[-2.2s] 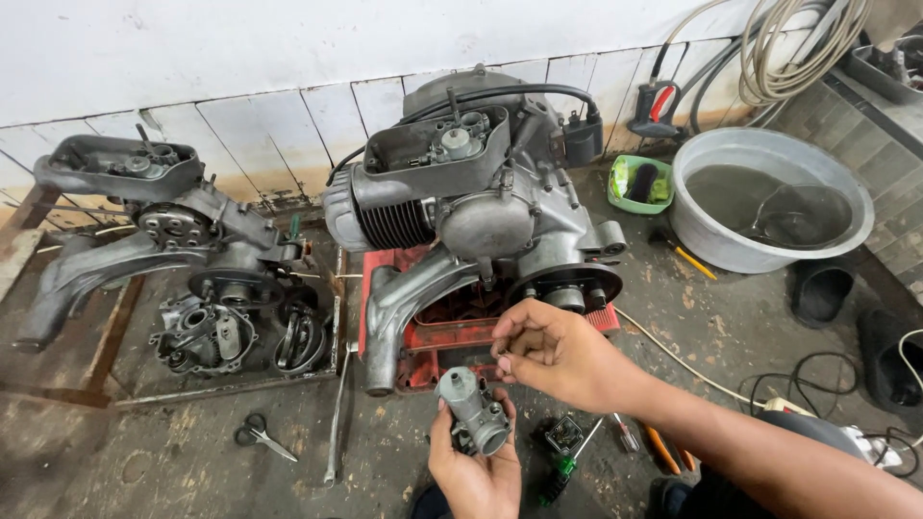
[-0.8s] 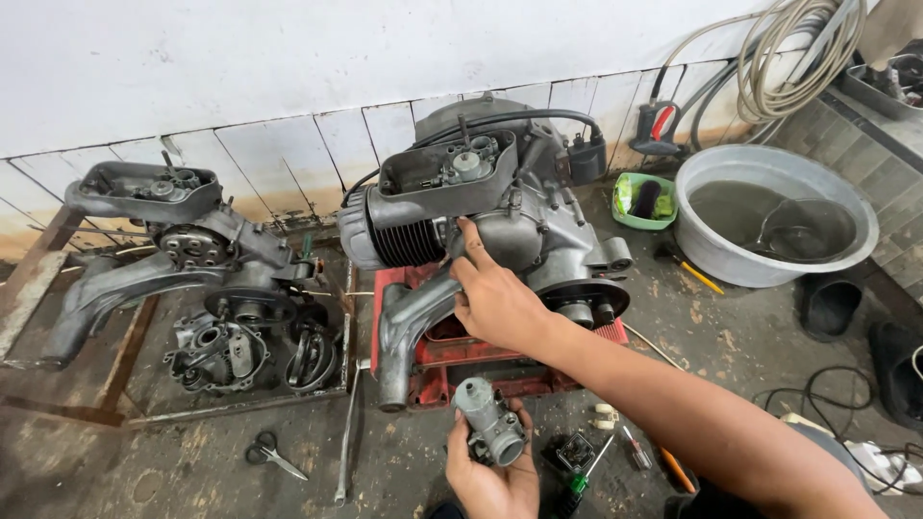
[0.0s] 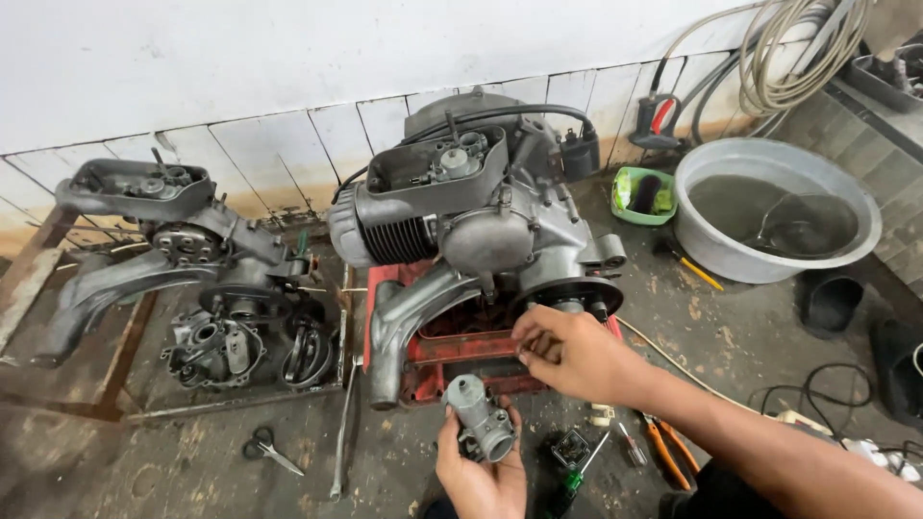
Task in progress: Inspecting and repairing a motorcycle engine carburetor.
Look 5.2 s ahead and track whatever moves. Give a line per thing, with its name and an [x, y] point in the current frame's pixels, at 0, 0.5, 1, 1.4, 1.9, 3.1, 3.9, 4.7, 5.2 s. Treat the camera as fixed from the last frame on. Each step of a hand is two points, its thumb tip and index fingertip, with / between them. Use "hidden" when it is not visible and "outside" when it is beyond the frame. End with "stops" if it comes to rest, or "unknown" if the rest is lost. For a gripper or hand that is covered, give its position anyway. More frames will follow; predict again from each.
silver carburetor body: [479, 418] [476, 420] [475, 423] [485, 422] [495, 418] [506, 410] [511, 411] [503, 415] [500, 413]
small brass carburetor fitting: hidden [517, 359] [519, 366] [524, 360] [535, 361] [566, 384] [567, 381] [561, 368] [561, 366]
left hand: [449, 414]/[468, 394] [445, 416]/[464, 391] [423, 421]/[461, 390] [437, 413]/[472, 382] [464, 407]/[484, 381] [489, 418]/[495, 377] [492, 419]/[497, 383] [484, 423]/[490, 385] [505, 431]/[474, 381]
right hand: [530, 359]/[520, 344] [524, 372]/[512, 347] [527, 379]/[517, 351] [534, 373]/[522, 345] [547, 375]/[534, 345] [581, 396]/[559, 368] [583, 396]/[559, 368] [574, 384]/[561, 348] [575, 380]/[552, 350]

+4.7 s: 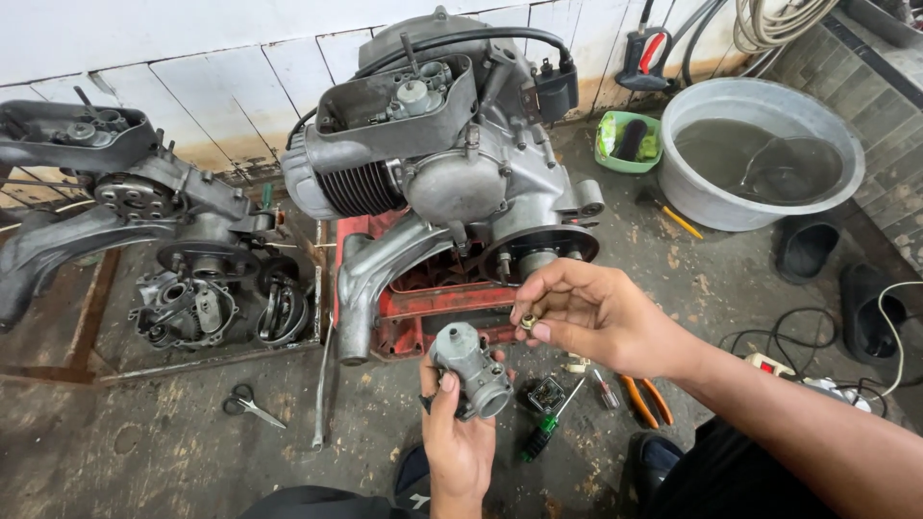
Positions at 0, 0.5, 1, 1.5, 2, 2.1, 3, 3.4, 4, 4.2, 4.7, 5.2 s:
silver carburetor body: [470, 371] [466, 370] [463, 356] [455, 348] [457, 345] [457, 346] [457, 351] [452, 354] [452, 355] [452, 355] [449, 357] [436, 362]
small brass carburetor fitting: [528, 323] [527, 320] [525, 320] [522, 315] [521, 318] [519, 320] [514, 337] [511, 342] [514, 333] [513, 334] [502, 332] [503, 322]
left hand: [450, 380]/[458, 341] [470, 387]/[441, 337] [478, 392]/[434, 336] [446, 390]/[430, 331] [437, 380]/[437, 333] [439, 378]/[440, 333] [426, 381]/[432, 328] [416, 384]/[428, 328] [417, 389]/[425, 328] [420, 389]/[423, 329] [417, 396]/[421, 340] [398, 400]/[426, 341]
right hand: [540, 339]/[528, 303] [541, 335]/[518, 304] [539, 331]/[518, 307] [536, 326]/[516, 296] [534, 328]/[514, 299] [532, 331]/[511, 301] [530, 350]/[516, 324] [526, 351]/[513, 336] [523, 353]/[513, 327] [522, 353]/[511, 329] [517, 342]/[499, 324] [517, 332]/[500, 314]

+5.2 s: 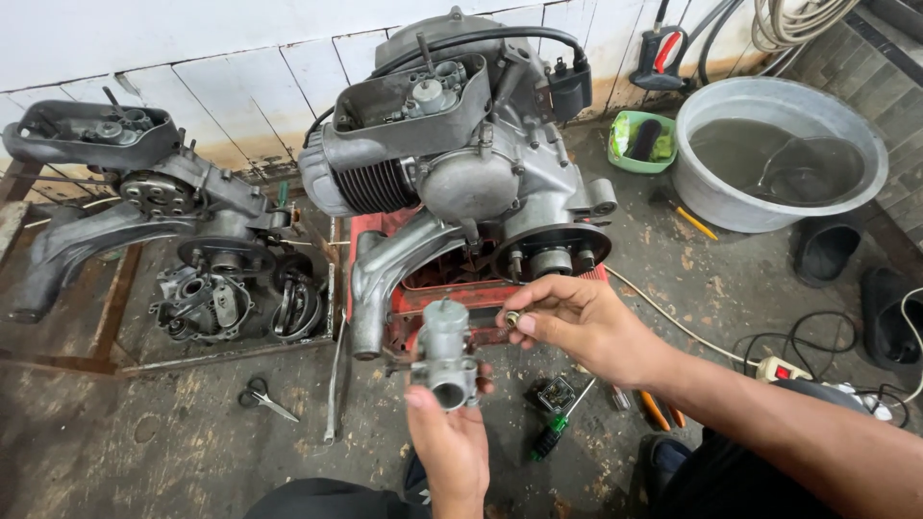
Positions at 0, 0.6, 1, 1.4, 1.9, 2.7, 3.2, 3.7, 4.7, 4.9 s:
silver carburetor body: [446, 356] [450, 383] [456, 386] [464, 393] [454, 392] [447, 383] [451, 395] [443, 359] [496, 356] [495, 353]
small brass carburetor fitting: [512, 317] [508, 310] [510, 318] [504, 326] [500, 325] [509, 324] [512, 327] [514, 340] hidden hidden
left hand: [408, 391]/[436, 335] [400, 411]/[442, 335] [410, 415]/[449, 345] [423, 419]/[454, 350] [406, 425]/[444, 345] [404, 408]/[429, 326] [405, 417]/[437, 337] [425, 376]/[421, 336] [426, 348]/[475, 340] [418, 359]/[469, 332]
right hand: [526, 327]/[509, 310] [520, 325]/[510, 306] [519, 336]/[510, 316] [519, 340]/[506, 322] [514, 335]/[490, 312] [525, 330]/[504, 319] [529, 334]/[507, 322] [523, 329]/[509, 332] [509, 391]/[495, 347] [510, 385]/[496, 320]

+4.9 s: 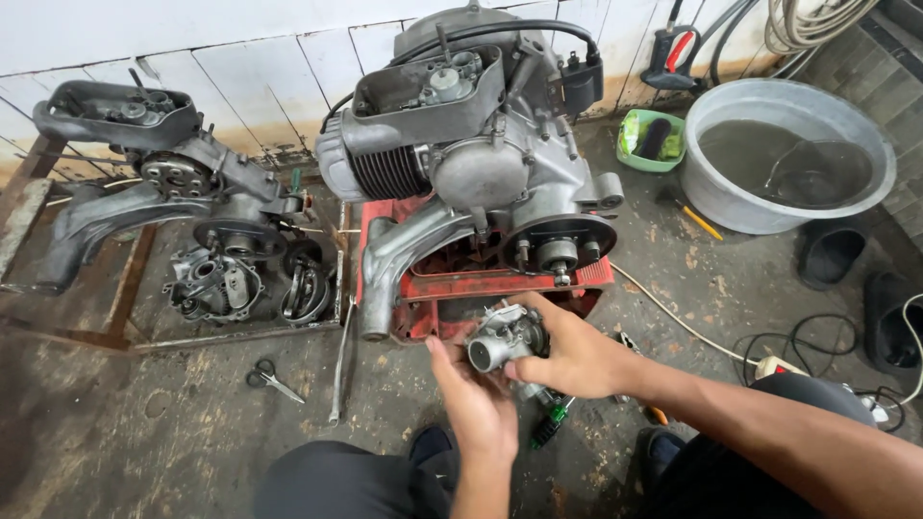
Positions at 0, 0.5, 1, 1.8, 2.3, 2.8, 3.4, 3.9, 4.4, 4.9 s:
silver carburetor body: [505, 342] [526, 340] [525, 349] [532, 327] [527, 332] [486, 342] [501, 345] [509, 342] stops
left hand: [428, 345]/[480, 320] [413, 347]/[476, 293] [414, 348]/[469, 303] [486, 334]/[495, 300] [482, 332]/[498, 323] [437, 344]/[469, 322] [450, 342]/[477, 315] [469, 343]/[491, 329] stops
right hand: [520, 373]/[506, 309] [537, 381]/[549, 303] [532, 392]/[542, 313] [550, 331]/[525, 311] [541, 309]/[531, 334] [566, 305]/[544, 307] [556, 321]/[520, 306] [534, 363]/[530, 350] [531, 354]/[530, 343] [536, 355]/[533, 343]

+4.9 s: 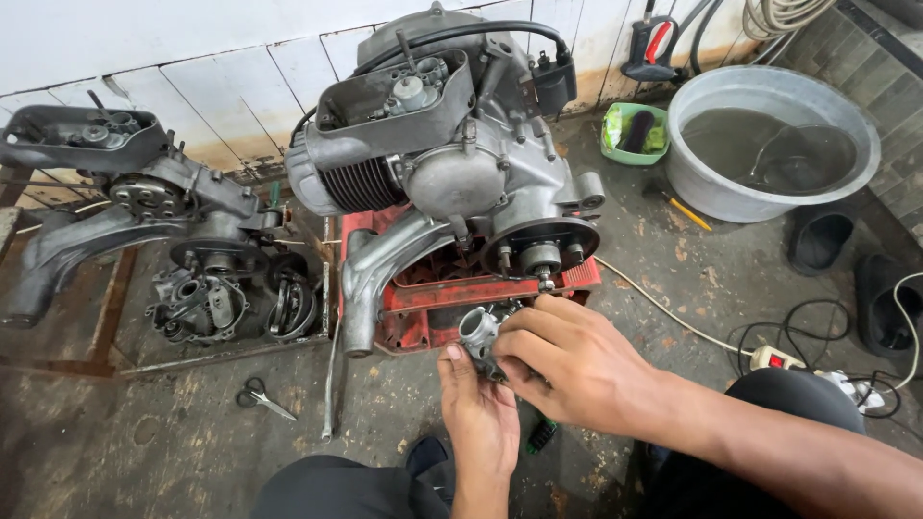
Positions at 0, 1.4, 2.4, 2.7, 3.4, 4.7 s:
right hand: [508, 363]/[503, 351] [509, 358]/[509, 350] [504, 366]/[504, 353] [508, 363]/[506, 353] [496, 365]/[501, 349] [528, 354]/[531, 335]

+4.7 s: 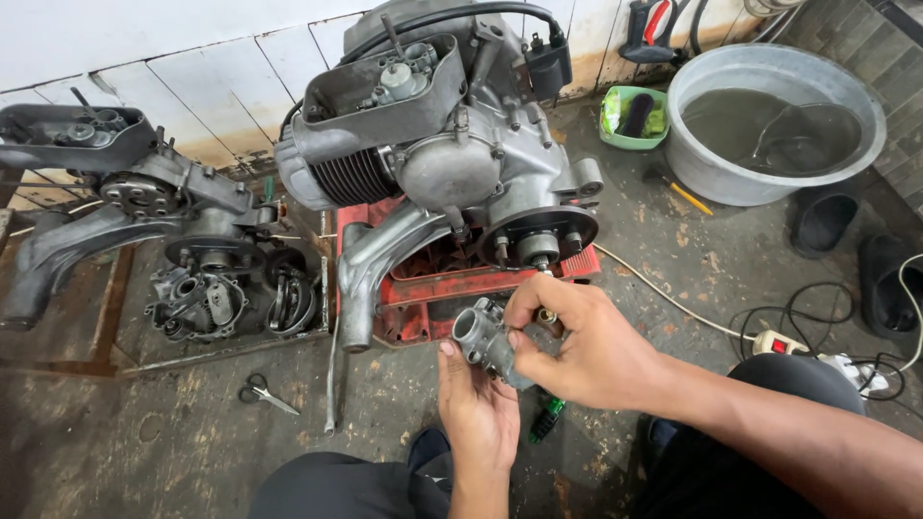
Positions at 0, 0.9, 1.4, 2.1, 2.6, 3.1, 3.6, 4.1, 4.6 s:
silver carburetor body: [492, 343] [487, 332] [491, 337] [492, 358] [491, 353] [485, 346] [519, 338] [528, 339] [533, 342]
small brass carburetor fitting: [547, 316] hidden hidden hidden hidden [574, 289] hidden hidden hidden
left hand: [448, 348]/[470, 326] [479, 360]/[457, 342] [485, 349]/[463, 312] [443, 346]/[486, 321] [449, 344]/[482, 321] [440, 341]/[461, 326] [476, 333]/[498, 319] [486, 329]/[509, 318] [490, 319]/[509, 314]
right hand: [523, 348]/[526, 329] [523, 326]/[504, 308] [525, 326]/[508, 315] [521, 342]/[485, 333] [506, 351]/[505, 337] [555, 318]/[552, 304] [608, 355]/[617, 361] [601, 370]/[595, 375] [612, 366]/[628, 360]

